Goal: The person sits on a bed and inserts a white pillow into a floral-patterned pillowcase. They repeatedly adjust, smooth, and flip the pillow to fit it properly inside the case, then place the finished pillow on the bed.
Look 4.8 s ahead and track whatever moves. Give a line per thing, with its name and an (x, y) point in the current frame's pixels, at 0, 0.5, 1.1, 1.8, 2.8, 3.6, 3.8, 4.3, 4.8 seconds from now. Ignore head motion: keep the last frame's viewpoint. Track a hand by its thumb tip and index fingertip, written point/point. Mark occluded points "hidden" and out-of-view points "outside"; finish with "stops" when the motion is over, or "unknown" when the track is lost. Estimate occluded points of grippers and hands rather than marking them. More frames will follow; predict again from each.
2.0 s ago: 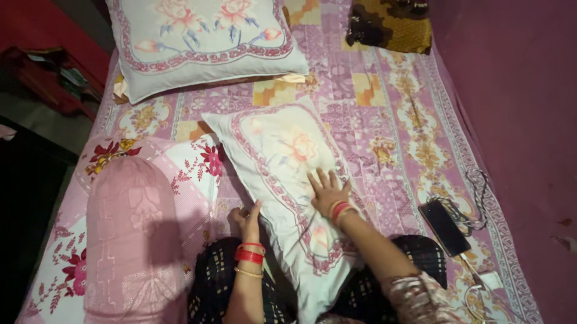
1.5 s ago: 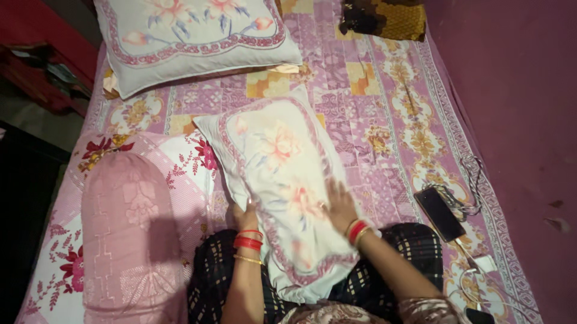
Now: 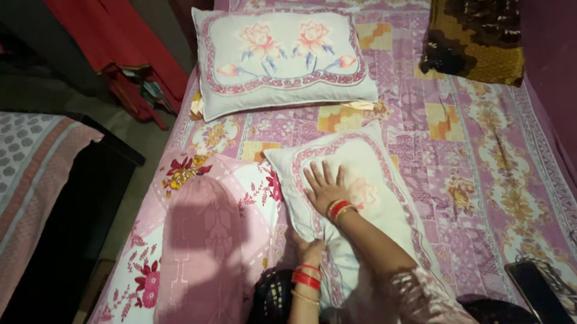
white pillow in floral pillowcase: (356, 225) (338, 223) (335, 236) (347, 142) (370, 197) (361, 210) (372, 213) (366, 199) (369, 206)
left hand: (321, 240)/(293, 230) (319, 231)/(290, 226) (328, 228)/(305, 219) (356, 197)/(344, 187) (326, 259)/(313, 248) (323, 254)/(289, 239) (324, 255)/(295, 235) (317, 239)/(298, 231) (311, 233)/(305, 242)
right hand: (302, 184)/(303, 159) (334, 165)/(340, 142) (361, 202)/(376, 190) (429, 268)/(482, 219) (431, 265)/(426, 251) (417, 266)/(429, 236) (372, 302)/(371, 266) (354, 253)/(360, 221) (368, 316)/(360, 287)

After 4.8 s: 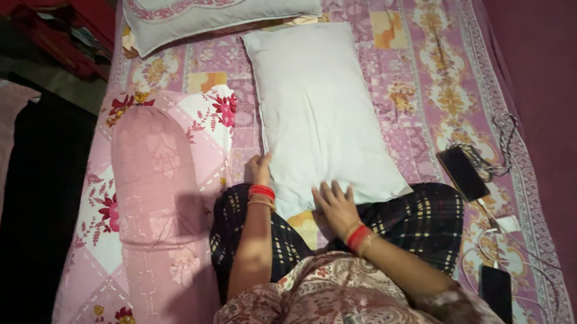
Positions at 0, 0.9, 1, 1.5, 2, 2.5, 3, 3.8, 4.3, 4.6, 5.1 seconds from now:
white pillow in floral pillowcase: (317, 117) (321, 118) (318, 118) (318, 125) (321, 121) (321, 141) (332, 181) (318, 167) (329, 175) (334, 188) (322, 189)
left hand: (270, 153)/(266, 162) (261, 158)/(262, 157) (263, 159)/(263, 157) (279, 162)/(270, 165) (286, 168)/(268, 147) (289, 163)/(257, 154) (285, 197)/(268, 165) (314, 140)/(283, 125) (301, 155)/(271, 152) (306, 181)/(274, 155) (321, 130)/(307, 107)
right hand: (322, 209)/(313, 185) (308, 217)/(295, 194) (300, 212)/(289, 186) (319, 221)/(316, 195) (384, 153)/(395, 140) (370, 151)/(379, 150) (390, 181)/(402, 175) (330, 136)/(346, 117) (355, 152)/(373, 147) (364, 169)/(384, 161) (325, 127)/(334, 100)

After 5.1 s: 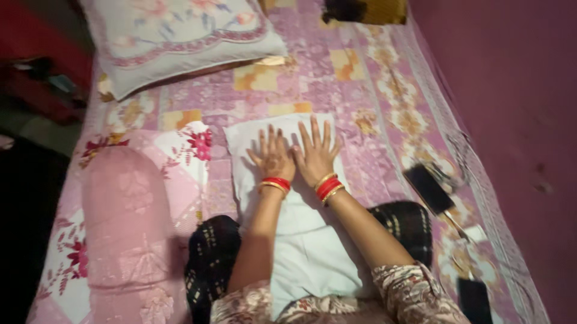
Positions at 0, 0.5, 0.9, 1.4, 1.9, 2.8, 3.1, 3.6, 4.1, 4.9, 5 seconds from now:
white pillow in floral pillowcase: (298, 212) (307, 198) (310, 193) outside (298, 121) (314, 134) (306, 144) (309, 143) (309, 146) (305, 139) (306, 142)
left hand: (293, 154)/(279, 132) (271, 153)/(244, 153) (250, 152)/(250, 152) (195, 41)/(231, 16) (263, 180)/(254, 176) (274, 195)/(254, 173) (278, 194)/(246, 176) (282, 186)/(268, 180) (292, 227)/(264, 189) (258, 183)/(252, 177) (260, 183)/(255, 177)
right hand: (296, 151)/(303, 126) (320, 141)/(335, 130) (331, 132)/(331, 132) (520, 3)/outside (359, 169)/(361, 166) (410, 173)/(406, 175) (398, 170)/(413, 163) (363, 167)/(376, 169) (365, 181)/(374, 158) (296, 253)/(281, 227) (298, 254)/(284, 233)

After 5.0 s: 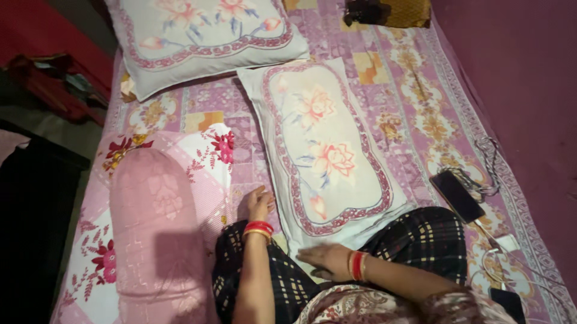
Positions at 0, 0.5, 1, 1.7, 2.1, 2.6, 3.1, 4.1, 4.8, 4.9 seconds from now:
white pillow in floral pillowcase: (320, 151) (314, 149) (314, 149) (314, 149) (314, 149) (316, 146) (340, 184) (318, 143) (316, 150) (317, 153)
black smartphone with charging cable: (456, 196) (446, 185) (456, 203) (468, 208) (520, 245) (528, 259) stops
left hand: (269, 192)/(263, 186) (266, 197)/(265, 191) (270, 195)/(267, 190) (271, 200)/(266, 192) (275, 200)/(265, 190) (299, 190)/(269, 184) (303, 221)/(290, 201) (322, 110)/(298, 92) (302, 94)/(286, 81) (300, 95)/(284, 85)
right hand: (313, 271)/(297, 248) (438, 196)/(464, 180) (455, 220)/(478, 203) (463, 240)/(486, 225) (493, 252)/(522, 251) (363, 169)/(382, 163) (401, 162)/(411, 137) (316, 102)/(317, 91) (309, 97)/(299, 94) (315, 95)/(303, 93)

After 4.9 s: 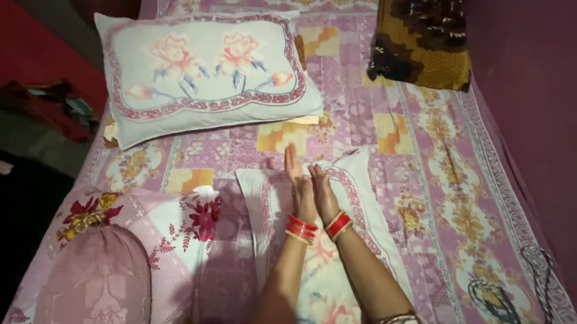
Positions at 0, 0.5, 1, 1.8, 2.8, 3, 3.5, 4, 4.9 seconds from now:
white pillow in floral pillowcase: (320, 257) (317, 255) (320, 263) outside outside outside outside outside outside
left hand: (306, 176)/(287, 155) (276, 169)/(268, 150) (264, 179)/(264, 170) (296, 321)/(279, 290) (321, 315)/(304, 281) outside/(315, 293) (357, 288)/(337, 257) outside/(306, 316) outside/(237, 305)
right hand: (326, 167)/(312, 157) (337, 167)/(330, 156) (352, 175)/(351, 161) (356, 288)/(360, 243) outside/(407, 320) outside/(382, 306) outside/(418, 318) (370, 273)/(378, 245) (310, 302)/(294, 262)

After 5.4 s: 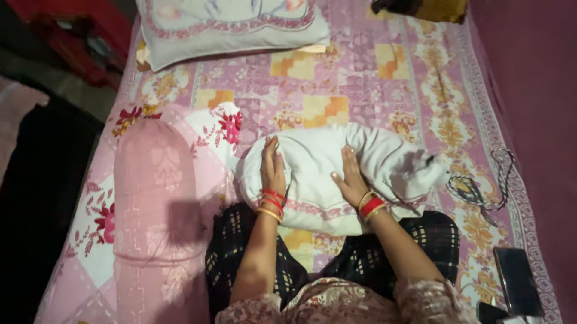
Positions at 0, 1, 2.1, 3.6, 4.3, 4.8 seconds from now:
white pillow in floral pillowcase: (334, 180) (355, 162) (346, 148) (340, 159) (340, 153) (336, 160)
left hand: (276, 152)/(273, 139) (278, 141)/(241, 99) (306, 147)/(311, 119) (272, 168)/(241, 160) (271, 164)/(249, 160) (276, 173)/(248, 164)
right hand: (331, 173)/(344, 145) (437, 132)/(440, 110) (369, 143)/(363, 134) (318, 139)/(319, 118) (277, 131)/(280, 112) (324, 144)/(325, 126)

